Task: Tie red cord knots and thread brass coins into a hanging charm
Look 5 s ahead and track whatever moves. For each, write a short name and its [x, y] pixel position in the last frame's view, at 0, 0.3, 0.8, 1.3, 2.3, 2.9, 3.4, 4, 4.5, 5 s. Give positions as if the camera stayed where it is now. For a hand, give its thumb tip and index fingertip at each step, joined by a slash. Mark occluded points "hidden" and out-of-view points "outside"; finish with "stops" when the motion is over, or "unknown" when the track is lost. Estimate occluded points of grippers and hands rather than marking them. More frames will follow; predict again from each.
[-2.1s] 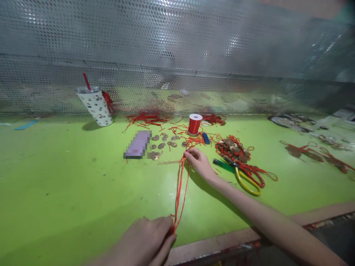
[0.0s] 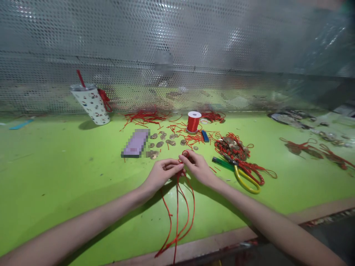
knotted red cord with loop and tails: [178, 183] [177, 183] [175, 184] [175, 184] [177, 181] [173, 178] [174, 181] [175, 174] [183, 176] [183, 177]
left hand: [187, 166]/[184, 166] [187, 166]/[184, 167] [184, 167]/[183, 171] [183, 167]/[181, 173] [184, 164]/[183, 169] [179, 151]/[177, 153] [183, 155]/[180, 158] [173, 187]/[179, 194] [179, 254]/outside [184, 166]/[180, 167]
right hand: [179, 157]/[184, 163] [179, 158]/[184, 166] [178, 160]/[184, 168] [179, 160]/[184, 168] [179, 155]/[181, 164] [174, 164]/[177, 170] [175, 155]/[174, 155] [179, 146]/[181, 149] [180, 151]/[182, 154] [178, 155]/[178, 157]

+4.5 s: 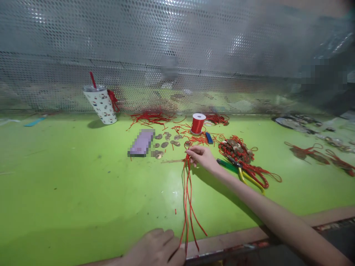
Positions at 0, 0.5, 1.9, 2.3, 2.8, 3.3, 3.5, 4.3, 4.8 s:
knotted red cord with loop and tails: [187, 176] [187, 177] [183, 173] [184, 176] [182, 174] [183, 165] [184, 164] [186, 163] [182, 166]
left hand: [184, 252]/[180, 264] [188, 166]/[184, 167] [186, 157]/[180, 161] [184, 156]/[180, 160] [184, 160]/[181, 161] [182, 159]/[182, 156] [179, 157]/[179, 152] [185, 164]/[182, 157] [186, 159]/[182, 162]
right hand: [184, 151]/[187, 155] [183, 155]/[183, 157] [180, 174]/[186, 182] [179, 173]/[182, 182] [181, 163]/[180, 165] [182, 161]/[183, 166] [184, 158]/[186, 164] [184, 156]/[186, 163] [183, 161]/[180, 165]

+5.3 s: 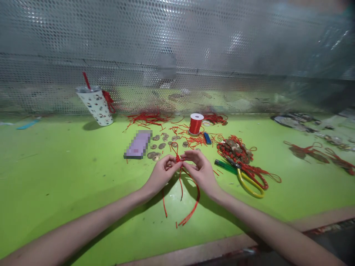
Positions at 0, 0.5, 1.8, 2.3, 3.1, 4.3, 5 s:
right hand: [183, 162]/[186, 154] [182, 163]/[186, 156] [184, 166]/[185, 165] [201, 150]/[202, 149] [183, 163]/[181, 163] [180, 164]/[182, 165] [183, 160]/[184, 164]

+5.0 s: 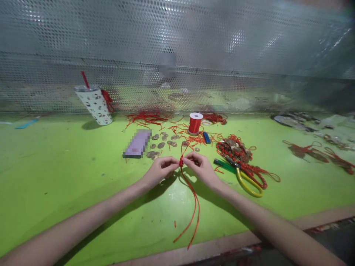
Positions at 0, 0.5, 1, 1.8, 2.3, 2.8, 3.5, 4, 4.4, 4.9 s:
left hand: [181, 166]/[181, 169] [181, 162]/[179, 165] [182, 160]/[179, 164] [185, 166]/[183, 174] [184, 165]/[182, 172] [180, 158]/[178, 166] [182, 163]/[177, 169] [182, 164]/[179, 167] [181, 159]/[180, 164] [181, 158]/[179, 165]
right hand: [182, 159]/[183, 163] [182, 159]/[184, 162] [181, 160]/[183, 164] [180, 159]/[180, 165] [180, 158]/[180, 165] [180, 162]/[182, 165] [182, 160]/[183, 163] [183, 158]/[185, 161] [179, 167]/[179, 172] [181, 162]/[178, 162]

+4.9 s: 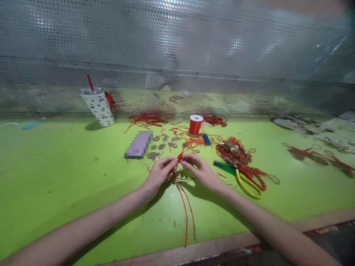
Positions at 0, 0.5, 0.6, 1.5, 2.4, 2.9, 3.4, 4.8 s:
knotted red cord with loop and tails: [175, 174] [180, 168] [180, 170] [179, 182] [181, 181] [181, 184] [181, 182] [176, 179]
left hand: [181, 159]/[179, 166] [186, 173]/[186, 179] [183, 183]/[183, 189] [173, 261]/outside [176, 175]/[177, 178] [171, 221]/[171, 231] [168, 233]/[172, 248] [180, 165]/[178, 168]
right hand: [181, 163]/[178, 163] [186, 154]/[186, 157] [188, 152]/[188, 156] [178, 166]/[178, 169] [177, 163]/[181, 167] [178, 163]/[181, 166] [177, 160]/[181, 165] [180, 165]/[179, 169]

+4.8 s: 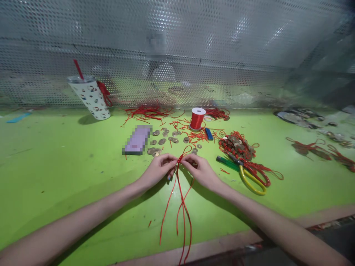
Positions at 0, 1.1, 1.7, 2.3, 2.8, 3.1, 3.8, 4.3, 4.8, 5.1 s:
knotted red cord with loop and tails: [177, 176] [179, 174] [178, 174] [179, 173] [178, 178] [179, 181] [181, 177] [182, 172] [178, 165] [182, 177]
left hand: [182, 162]/[180, 164] [181, 158]/[176, 168] [181, 158]/[177, 165] [180, 162]/[177, 166] [183, 165]/[181, 171] [185, 169]/[182, 177] [184, 152]/[188, 157] [187, 148]/[189, 155] [182, 161]/[184, 170] [178, 214]/[177, 223]
right hand: [181, 162]/[181, 165] [183, 158]/[183, 162] [181, 162]/[183, 168] [184, 158]/[186, 164] [181, 157]/[181, 162] [180, 159]/[181, 165] [184, 154]/[184, 158] [188, 147]/[187, 151] [189, 148]/[191, 153] [183, 153]/[185, 157]

